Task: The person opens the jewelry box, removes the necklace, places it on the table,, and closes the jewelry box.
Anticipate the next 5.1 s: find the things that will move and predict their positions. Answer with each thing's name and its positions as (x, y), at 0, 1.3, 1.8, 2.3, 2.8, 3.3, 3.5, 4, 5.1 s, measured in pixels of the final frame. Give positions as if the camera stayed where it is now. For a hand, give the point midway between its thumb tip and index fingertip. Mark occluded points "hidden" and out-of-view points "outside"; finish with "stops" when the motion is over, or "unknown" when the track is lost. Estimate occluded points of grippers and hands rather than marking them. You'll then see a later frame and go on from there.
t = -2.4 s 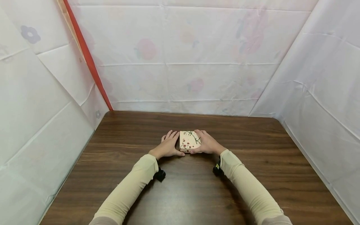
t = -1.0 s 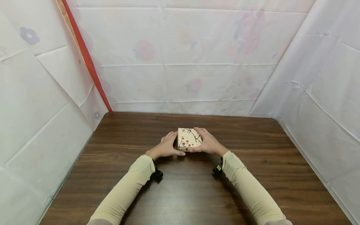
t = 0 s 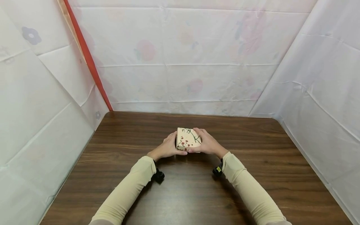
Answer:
cream floral jewelry box lid: (188, 137) (189, 136) (192, 131) (191, 131) (193, 130) (197, 126) (199, 125) (209, 121) (221, 130)
right hand: (186, 139) (187, 137) (188, 132) (188, 133) (191, 132) (195, 128) (198, 126) (207, 122) (220, 131)

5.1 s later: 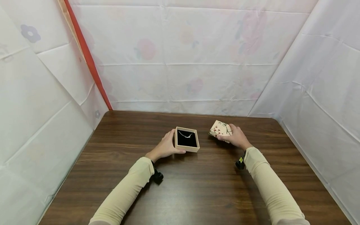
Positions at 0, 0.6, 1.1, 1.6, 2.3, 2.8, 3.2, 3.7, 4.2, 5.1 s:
right hand: (220, 130) (220, 135) (220, 135) (222, 132) (222, 127) (218, 125) (213, 125) (209, 125) (202, 126) (194, 131)

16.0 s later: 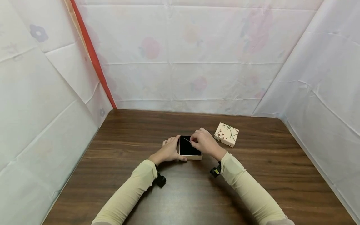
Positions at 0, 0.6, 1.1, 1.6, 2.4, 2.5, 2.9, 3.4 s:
left hand: (180, 147) (179, 146) (179, 145) (179, 142) (178, 137) stops

